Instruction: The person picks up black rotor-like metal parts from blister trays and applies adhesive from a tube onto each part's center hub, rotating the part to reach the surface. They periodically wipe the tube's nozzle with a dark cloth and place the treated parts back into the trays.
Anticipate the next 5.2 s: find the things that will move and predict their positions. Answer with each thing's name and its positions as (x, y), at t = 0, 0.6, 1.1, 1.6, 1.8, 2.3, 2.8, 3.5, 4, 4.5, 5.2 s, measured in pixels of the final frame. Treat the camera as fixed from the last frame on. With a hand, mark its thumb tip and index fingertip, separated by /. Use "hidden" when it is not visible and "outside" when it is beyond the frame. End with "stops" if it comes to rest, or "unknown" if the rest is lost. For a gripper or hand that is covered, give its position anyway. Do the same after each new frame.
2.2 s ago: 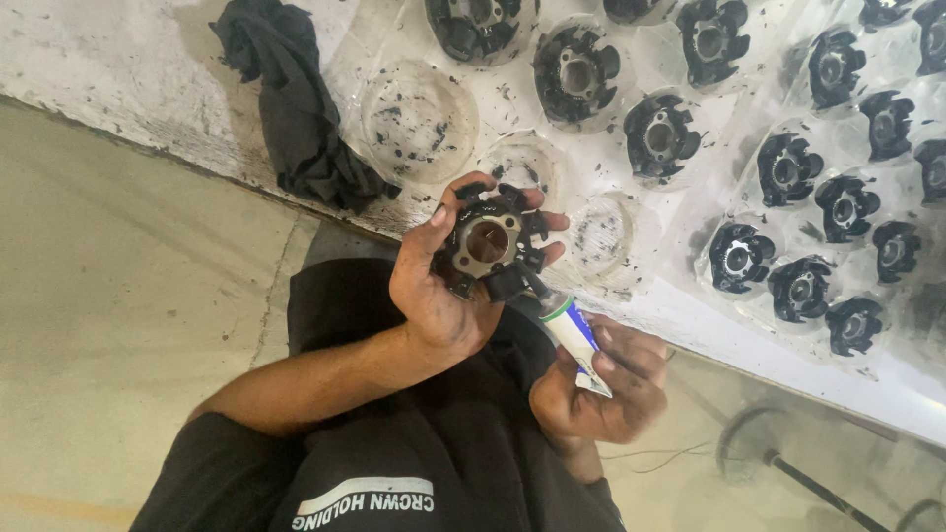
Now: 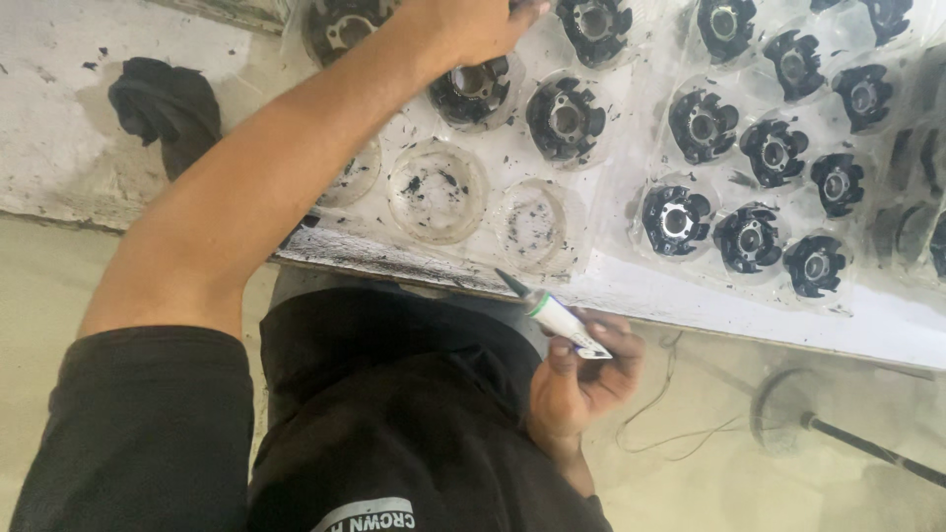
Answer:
white and blue adhesive tube: (562, 321) (607, 319) (569, 360) (569, 361) (576, 366) (579, 363) (580, 345) (569, 342) (604, 333) (546, 333) (575, 321)
black rotor-like metal part: hidden (435, 197) (473, 255) (485, 263) (486, 251) (466, 244) (456, 244) (456, 240) (483, 106) outside outside
black rotor-like metal part: (470, 83) (470, 83) (470, 83) (470, 83) (470, 83) (470, 83) (470, 83) (470, 83) (470, 83) (470, 83) (476, 156)
right hand: (564, 338)/(598, 331) (603, 340)/(641, 322) (564, 375)/(612, 373) (558, 362)/(600, 381) (567, 364)/(607, 385) (569, 362)/(612, 384) (578, 348)/(622, 366) (569, 342)/(606, 366) (594, 347)/(636, 363) (543, 342)/(579, 353) (569, 338)/(605, 331)

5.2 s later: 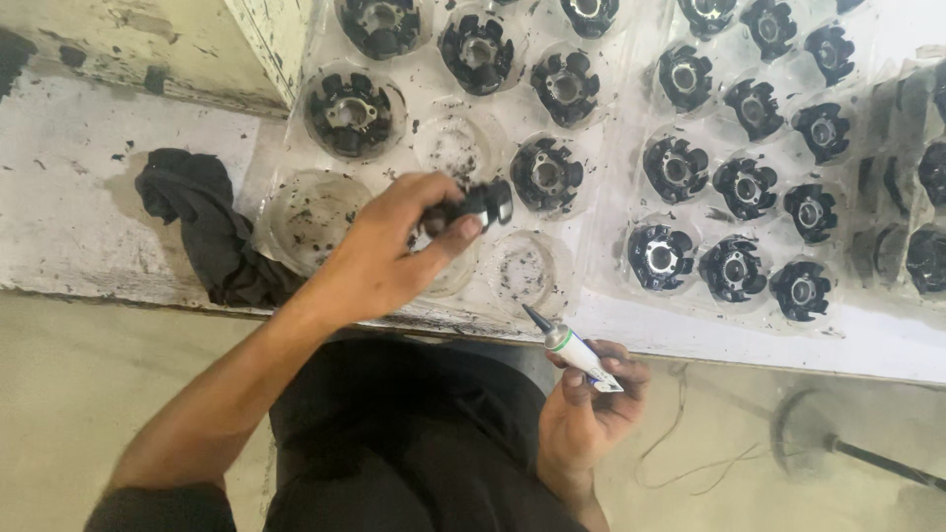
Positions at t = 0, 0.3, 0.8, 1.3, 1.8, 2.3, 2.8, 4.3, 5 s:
white and blue adhesive tube: (579, 356) (573, 363) (563, 396) (565, 397) (569, 400) (583, 383) (573, 388) (552, 391) (600, 400)
black rotor-like metal part: (466, 208) (414, 264) (432, 309) (443, 305) (437, 302) (444, 300) (450, 303) (462, 148) (462, 148)
black rotor-like metal part: (545, 174) (545, 174) (545, 174) (545, 174) (545, 174) (545, 174) (545, 174) (543, 171) (500, 310)
left hand: (466, 241)/(450, 220) (408, 299)/(427, 215) (453, 323)/(487, 281) (470, 309)/(507, 277) (465, 301)/(500, 275) (413, 281)/(464, 249) (417, 283)/(465, 261) (520, 188)/(522, 164) (472, 353)/(472, 297)
right hand: (574, 374)/(611, 365) (569, 381)/(609, 372) (554, 398)/(599, 409) (563, 389)/(598, 414) (562, 392)/(603, 417) (578, 389)/(625, 410) (567, 391)/(613, 413) (554, 404)/(593, 412) (594, 418)/(639, 420)

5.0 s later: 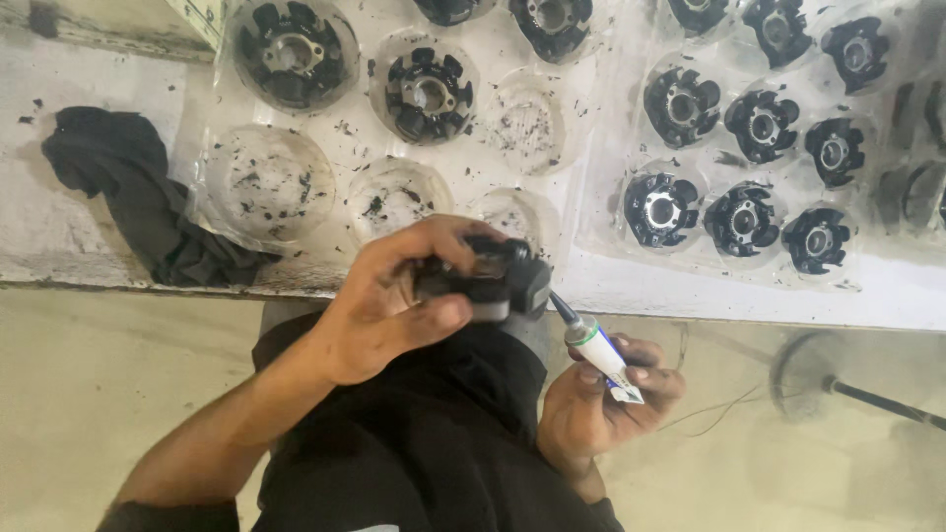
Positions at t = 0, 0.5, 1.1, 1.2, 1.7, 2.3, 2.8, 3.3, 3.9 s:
white and blue adhesive tube: (600, 353) (582, 358) (572, 366) (570, 368) (578, 370) (584, 368) (580, 354) (578, 357) (623, 383)
black rotor-like metal part: (485, 279) (430, 243) (479, 285) (482, 284) (495, 273) (485, 278) (479, 271) (476, 269) (467, 235)
left hand: (466, 315)/(466, 256) (368, 262)/(428, 175) (473, 309)/(501, 260) (476, 306)/(508, 260) (480, 285)/(517, 250) (442, 263)/(486, 225) (424, 244)/(474, 210) (427, 242)/(475, 212) (409, 195)/(470, 174)
right hand: (594, 371)/(639, 372) (577, 372)/(623, 371) (561, 364)/(611, 388) (560, 365)/(603, 388) (575, 372)/(612, 389) (576, 367)/(622, 384) (573, 357)/(618, 373) (566, 357)/(615, 377) (620, 390)/(670, 397)

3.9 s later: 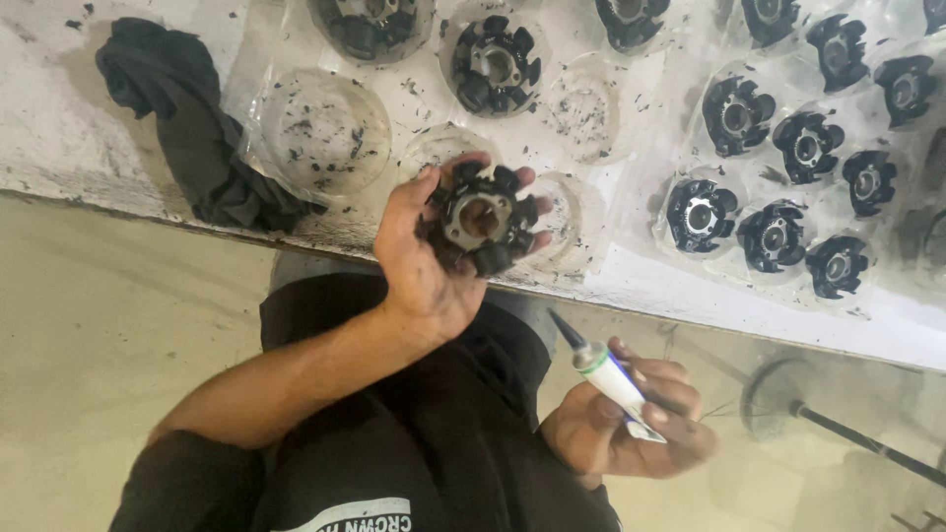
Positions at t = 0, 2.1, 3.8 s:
white and blue adhesive tube: (613, 383) (552, 356) (604, 284)
black rotor-like metal part: (480, 219) hidden (553, 118)
black rotor-like metal part: hidden (545, 129) (508, 236)
left hand: (428, 169)/(491, 157) (484, 172)/(499, 140) outside
right hand: (611, 389)/(657, 401) (556, 369)/(590, 383) (605, 294)/(628, 308)

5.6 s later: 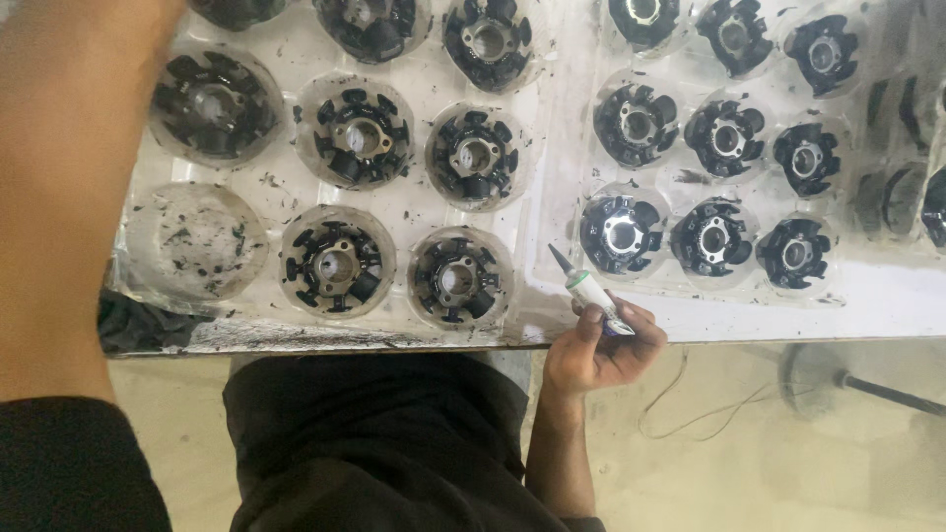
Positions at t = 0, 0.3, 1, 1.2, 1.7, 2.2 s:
white and blue adhesive tube: (593, 297) (626, 296) (666, 275) (666, 283) (454, 407) (105, 270)
black rotor-like metal part: hidden (300, 58) (250, 230) stops
right hand: (597, 307)/(625, 316) (631, 304)/(655, 312) (674, 281)/(696, 290) (677, 289)/(701, 296) (490, 421)/(503, 383) (636, 89)/(645, 27)

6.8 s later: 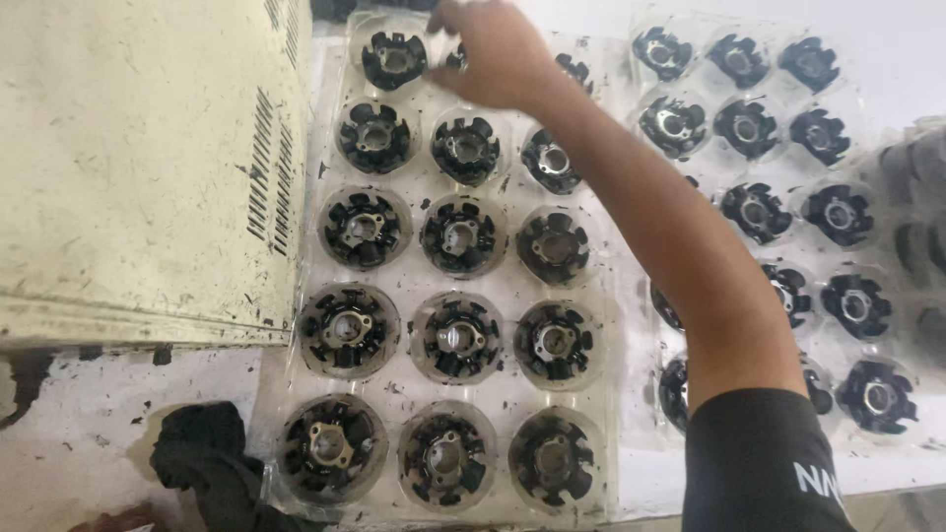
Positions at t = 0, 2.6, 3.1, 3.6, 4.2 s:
white and blue adhesive tube: hidden hidden hidden outside (378, 522)
right hand: (438, 98)/(443, 57) (512, 491)/(493, 456) (482, 466)/(466, 454) (454, 525)/(421, 525) outside/(493, 463)

